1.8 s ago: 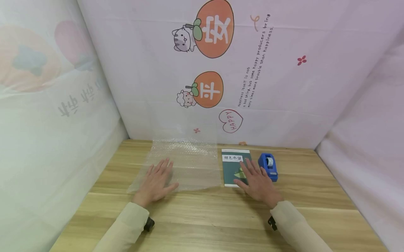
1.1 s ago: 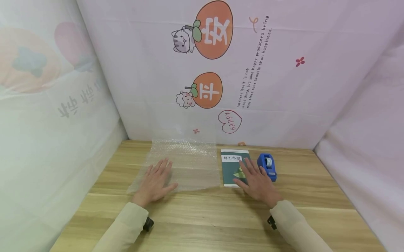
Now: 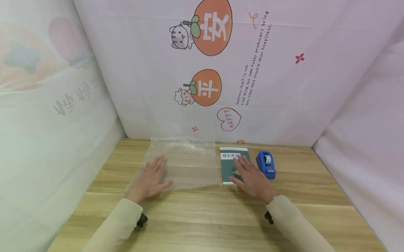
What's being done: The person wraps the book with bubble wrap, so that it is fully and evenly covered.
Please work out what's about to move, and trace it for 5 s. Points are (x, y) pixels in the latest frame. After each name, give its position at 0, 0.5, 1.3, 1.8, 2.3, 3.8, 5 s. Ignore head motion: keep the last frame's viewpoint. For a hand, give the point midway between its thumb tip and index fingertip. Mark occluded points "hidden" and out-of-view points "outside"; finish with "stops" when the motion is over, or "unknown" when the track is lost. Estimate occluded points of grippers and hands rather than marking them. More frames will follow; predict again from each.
clear bubble wrap sheet: (182, 163) (182, 163) (181, 164) (181, 165) (181, 165) (188, 167) (188, 171)
left hand: (173, 170) (167, 171) (161, 176) (161, 177) (162, 179) (176, 181) (172, 175)
right hand: (236, 168) (226, 169) (212, 174) (211, 178) unknown

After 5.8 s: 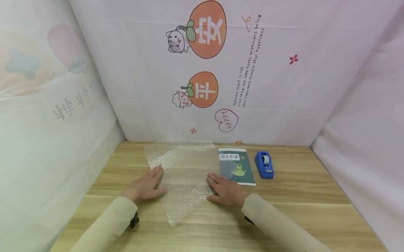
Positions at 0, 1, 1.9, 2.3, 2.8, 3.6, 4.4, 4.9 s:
left hand: (168, 179) (163, 180) (185, 171) (209, 170) (222, 175) (226, 177) (227, 175) (226, 178)
right hand: (211, 187) (210, 179) (243, 169) (255, 171) (258, 174) (256, 177) stops

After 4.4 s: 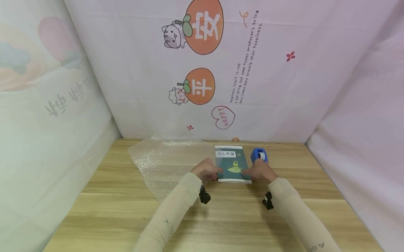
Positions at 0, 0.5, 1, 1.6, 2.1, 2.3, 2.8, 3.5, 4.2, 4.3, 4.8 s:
green paperback book: (232, 164) (232, 165) (232, 164) (232, 165) (232, 164) (232, 163) (235, 160) (237, 151) (217, 146) (212, 146) (188, 149)
left hand: (224, 173) (222, 176) (224, 175) (223, 172) (223, 173) (223, 173) (225, 171) (225, 163) (205, 158) (200, 158) (176, 162)
right hand: (250, 176) (250, 177) (251, 177) (251, 177) (253, 177) (253, 176) (254, 171) (256, 163) (235, 158) (230, 158) (207, 162)

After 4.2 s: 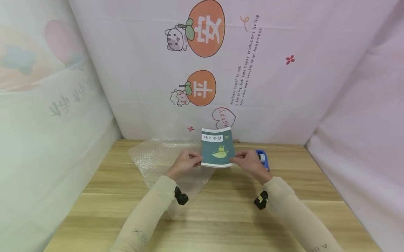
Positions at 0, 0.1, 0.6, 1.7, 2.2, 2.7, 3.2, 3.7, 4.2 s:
green paperback book: (218, 147) (213, 147) (189, 150) (178, 161) stops
left hand: (206, 159) (201, 159) (177, 162) (167, 173) (166, 174) (164, 174) (166, 173) (165, 175) (166, 179)
right hand: (235, 158) (230, 158) (208, 162) (196, 171) (195, 173) (195, 176) (198, 171) (201, 172) (201, 176)

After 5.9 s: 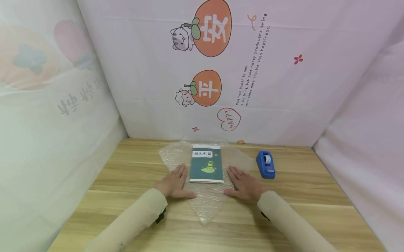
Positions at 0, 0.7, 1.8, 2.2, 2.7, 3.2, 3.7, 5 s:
right hand: (230, 180) (239, 179) (266, 170) (263, 169) (253, 163) (245, 161) (235, 159) (222, 172)

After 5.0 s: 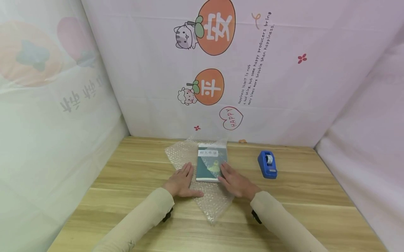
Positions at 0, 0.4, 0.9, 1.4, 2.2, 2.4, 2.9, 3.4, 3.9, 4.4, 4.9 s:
right hand: (224, 171) (222, 177) (223, 180) unknown

